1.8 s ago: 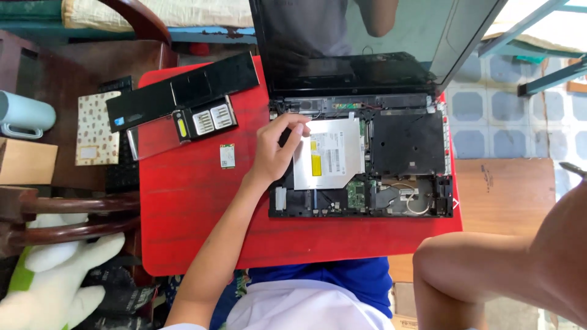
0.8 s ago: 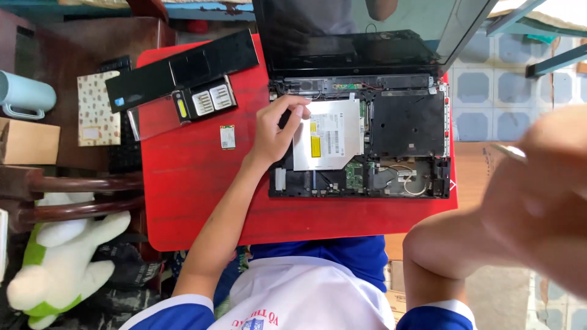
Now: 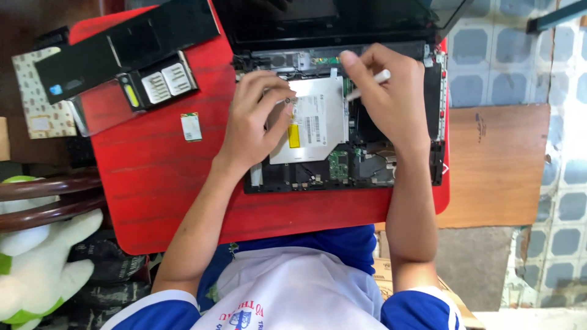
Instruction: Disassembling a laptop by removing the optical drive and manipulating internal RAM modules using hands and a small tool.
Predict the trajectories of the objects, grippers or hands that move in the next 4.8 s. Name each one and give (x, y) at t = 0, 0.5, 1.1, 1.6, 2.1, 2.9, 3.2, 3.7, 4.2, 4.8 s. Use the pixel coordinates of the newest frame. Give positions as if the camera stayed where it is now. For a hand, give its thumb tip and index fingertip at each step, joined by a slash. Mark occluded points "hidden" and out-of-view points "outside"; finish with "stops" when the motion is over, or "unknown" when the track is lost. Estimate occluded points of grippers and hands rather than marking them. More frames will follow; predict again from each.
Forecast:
silver optical drive: (306, 119) (303, 121) (307, 121) (300, 116) (289, 104) (171, 158) (172, 156) (169, 151) stops
small silver screwdriver: (367, 85) (369, 77) (402, 43) (403, 43) (400, 44) (435, 103) (389, 229) hidden hidden hidden
left hand: (293, 105)/(290, 94) (273, 93)/(272, 82) (314, 170)/(317, 107) (308, 163)/(296, 98) (306, 151)/(274, 92) (208, 189)/(154, 160) (213, 178)/(153, 139) (372, 294)/(384, 283) (365, 220)/(365, 208) (355, 222)/(354, 210)
right hand: (346, 52)/(358, 84) (335, 65)/(368, 74) (389, 37)/(395, 36) (388, 33)/(395, 39) (384, 34)/(389, 41) (473, 71)/(434, 91) (377, 232)/(372, 238) (383, 220)/(382, 228) (381, 215)/(375, 212) (380, 220)/(378, 215)

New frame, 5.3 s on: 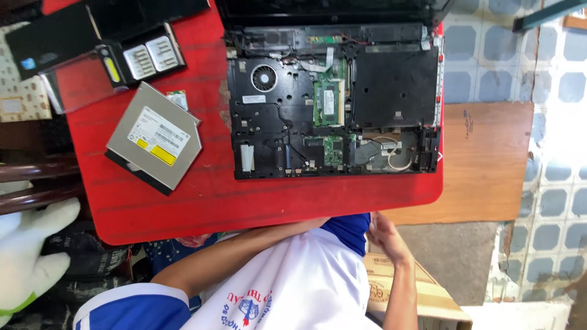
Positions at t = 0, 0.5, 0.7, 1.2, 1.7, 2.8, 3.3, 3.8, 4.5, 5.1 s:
small silver screwdriver: hidden (414, 245) (440, 237) (380, 80) (356, 92) (348, 103) stops
left hand: (344, 210)/(342, 196) (340, 228)/(338, 205) (341, 264)/(347, 229) (314, 125)/(321, 110) (300, 115)/(307, 107) (305, 122)/(309, 114) (302, 119)/(307, 115) stops
right hand: (368, 224)/(367, 222) (403, 247)/(403, 248) (430, 239)/(430, 240) (376, 71)/(367, 88) (336, 89)/(346, 97) (335, 94)/(341, 105) stops

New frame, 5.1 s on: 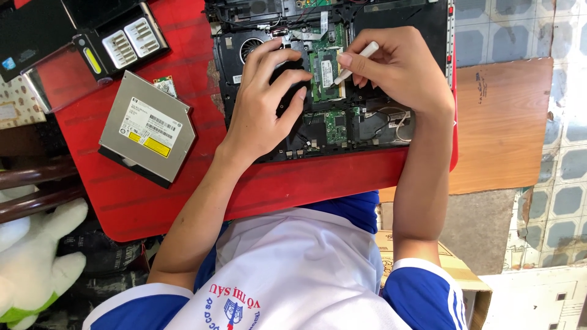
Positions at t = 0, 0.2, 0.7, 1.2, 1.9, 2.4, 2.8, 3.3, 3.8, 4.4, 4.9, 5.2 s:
small silver screwdriver: (354, 64) (355, 66) (353, 63) (354, 63) (348, 69) (348, 72) (347, 74) (354, 68) (364, 66) (348, 67) (341, 64) (353, 54)
left hand: (303, 85)/(308, 79) (303, 86)/(307, 80) (303, 86)/(307, 78) (303, 87)/(307, 79) (305, 84)/(308, 77) (303, 85)/(307, 77) (312, 92)/(325, 71) (314, 94)/(326, 70) (316, 99)/(322, 74) (308, 93)/(315, 72) (308, 93)/(315, 68) (307, 95)/(314, 75)
right hand: (339, 56)/(346, 68) (338, 57)/(346, 69) (337, 55)/(344, 67) (339, 61)/(344, 59) (343, 73)/(330, 59) (336, 70)/(325, 50) (328, 70)/(327, 68) (338, 66)/(329, 56) (368, 56)/(347, 55) (334, 53)/(332, 49) (327, 63)/(330, 63) (338, 44)/(342, 54)

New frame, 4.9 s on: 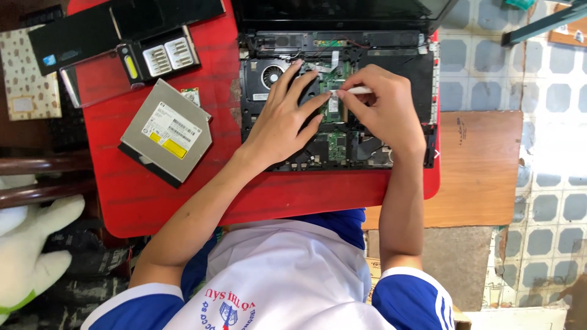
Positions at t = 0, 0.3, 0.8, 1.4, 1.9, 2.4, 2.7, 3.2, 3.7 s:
small silver screwdriver: (351, 92) (362, 85) (359, 91) (359, 85) (362, 90) (362, 85) (362, 88) (364, 87) (370, 89)
right hand: (339, 90)/(342, 90) (350, 76)/(353, 84) (342, 90)/(357, 89) (352, 83)/(345, 65) (351, 84)/(349, 74) (350, 86)/(348, 71) (352, 86)/(349, 74) (359, 82)/(352, 75) (355, 80)/(355, 73)

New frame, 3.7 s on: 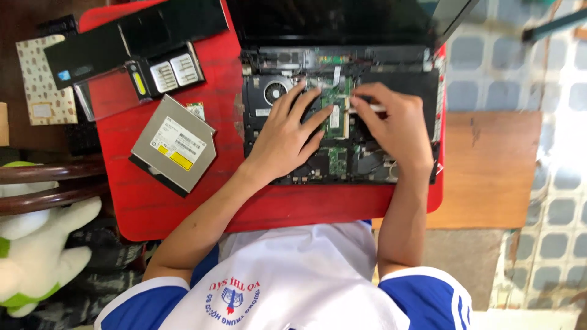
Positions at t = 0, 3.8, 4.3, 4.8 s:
small silver screwdriver: (366, 109) hidden hidden (498, 183)

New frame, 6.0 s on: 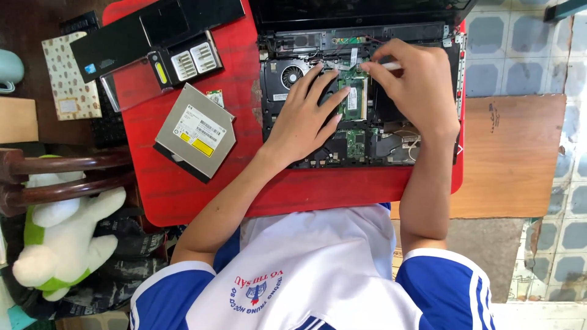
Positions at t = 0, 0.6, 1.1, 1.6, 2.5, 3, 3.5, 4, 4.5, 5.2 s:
small silver screwdriver: (382, 67) (379, 61) (374, 62) (380, 61) (377, 63) (379, 64) (378, 64) (384, 66) (367, 102) (369, 104)
right hand: (361, 63)/(375, 63) (368, 56)/(368, 44) (367, 59)/(363, 41) (365, 55)/(364, 52) (365, 56)/(365, 52) (365, 57)/(363, 53) (364, 56)/(363, 54) (368, 58)/(367, 55) (357, 95)/(351, 95) (361, 100)/(355, 103)

